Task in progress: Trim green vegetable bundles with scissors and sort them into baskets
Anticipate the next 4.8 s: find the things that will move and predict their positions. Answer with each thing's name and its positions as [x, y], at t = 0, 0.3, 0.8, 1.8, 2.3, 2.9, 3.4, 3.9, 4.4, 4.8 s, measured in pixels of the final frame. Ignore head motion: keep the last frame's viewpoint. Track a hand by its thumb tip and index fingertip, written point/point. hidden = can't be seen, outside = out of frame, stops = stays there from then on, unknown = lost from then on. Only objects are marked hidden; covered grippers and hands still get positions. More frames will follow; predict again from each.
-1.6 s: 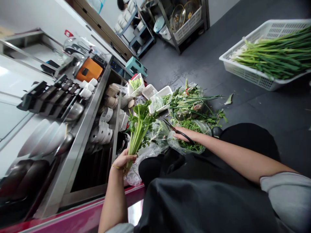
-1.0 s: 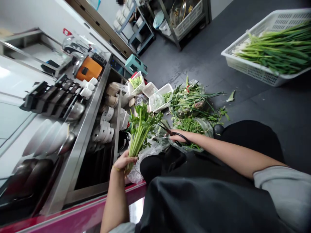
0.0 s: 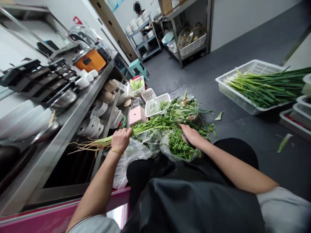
leafy celery bunch: [138, 130] [135, 131] [136, 134] [123, 120] [135, 128] [134, 133] [137, 132] [128, 131] [133, 127] [145, 125]
black-handled scissors: [184, 121] [185, 123] [178, 131] [183, 120] [160, 131] [162, 127] [156, 125] [168, 136] [169, 126] [157, 123]
left hand: [128, 133]/[130, 131] [126, 135]/[128, 133] [138, 133]/[140, 129] [130, 123]/[135, 124] [141, 130]/[144, 124] [143, 134]/[143, 129] [146, 137]/[148, 129] [137, 140]/[139, 139] [141, 144]/[143, 142] [153, 140]/[155, 138]

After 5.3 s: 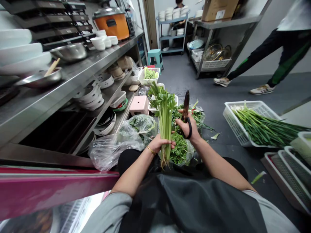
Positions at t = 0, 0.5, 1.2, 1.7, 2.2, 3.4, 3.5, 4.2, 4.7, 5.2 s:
leafy celery bunch: [165, 122] [169, 123] [163, 126] [171, 125] [169, 126] [167, 127] [167, 129] [174, 133] [173, 141] [190, 113]
black-handled scissors: [186, 113] [197, 116] [204, 120] [193, 116] [194, 119] [205, 106] [199, 109] [182, 130] [180, 135] [200, 121]
left hand: [171, 143]/[173, 135] [171, 144]/[169, 141] [169, 140]/[164, 140] [171, 144]/[166, 144] [168, 143]/[165, 141] [160, 142]/[158, 139] [160, 143]/[158, 140] [169, 127]/[168, 127] [171, 134]/[168, 135] [183, 119]/[179, 112]
right hand: [176, 119]/[179, 112] [199, 121]/[199, 113] [196, 123]/[196, 117] [196, 120]/[196, 115] [195, 123]/[197, 116] [197, 112]/[199, 109] [197, 112]/[200, 109] [173, 137]/[173, 133] [178, 140]/[172, 139] [187, 131]/[189, 121]

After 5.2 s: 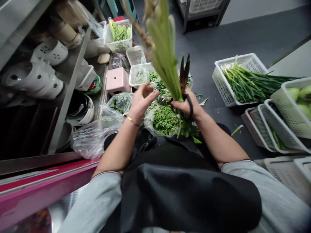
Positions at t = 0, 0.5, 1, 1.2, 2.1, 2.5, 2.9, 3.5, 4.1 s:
leafy celery bunch: [171, 78] [143, 109] [142, 116] [148, 119] [145, 121] [147, 125] [146, 124] [146, 125] [151, 127]
black-handled scissors: [184, 87] [155, 115] [176, 114] [176, 115] [178, 121] [180, 119] [182, 124] [185, 117] [176, 122]
left hand: [159, 88]/[155, 79] [146, 106]/[146, 105] [146, 106]/[154, 107] [153, 114]/[160, 114] [154, 122]/[153, 122] [156, 124]/[155, 123] [154, 126]/[153, 126] [152, 127]/[155, 125] [157, 126]/[159, 129]
right hand: [169, 102]/[172, 90] [151, 119]/[151, 113] [172, 116]/[172, 112] [172, 116]/[173, 112] [174, 121]/[176, 119] [176, 121]/[178, 119] [179, 126]/[178, 123] [181, 121]/[180, 120] [174, 124]/[175, 122]

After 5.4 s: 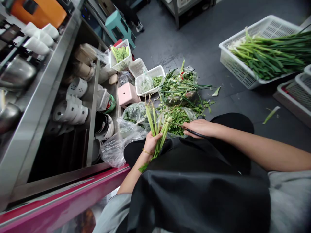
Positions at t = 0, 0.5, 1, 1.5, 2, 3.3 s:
black-handled scissors: [190, 131] [183, 130] [181, 134] [180, 131] [181, 124] [188, 118]
left hand: [164, 134]/[162, 129] [165, 135]/[161, 134] [164, 137]/[162, 137] [165, 137]/[162, 137] [169, 141]/[166, 139] [163, 145]/[161, 141]
right hand: [185, 132]/[186, 130] [185, 130]/[185, 129] [182, 134]/[183, 133] [178, 133]/[181, 133] [174, 126]/[177, 124] [182, 123]/[184, 125]

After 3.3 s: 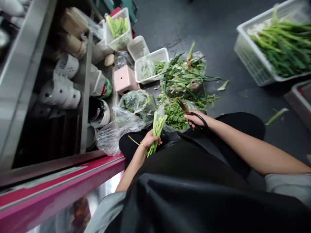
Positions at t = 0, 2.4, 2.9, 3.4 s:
black-handled scissors: [191, 113] hidden outside outside
left hand: [160, 140]/[159, 135] outside/[296, 77] unknown

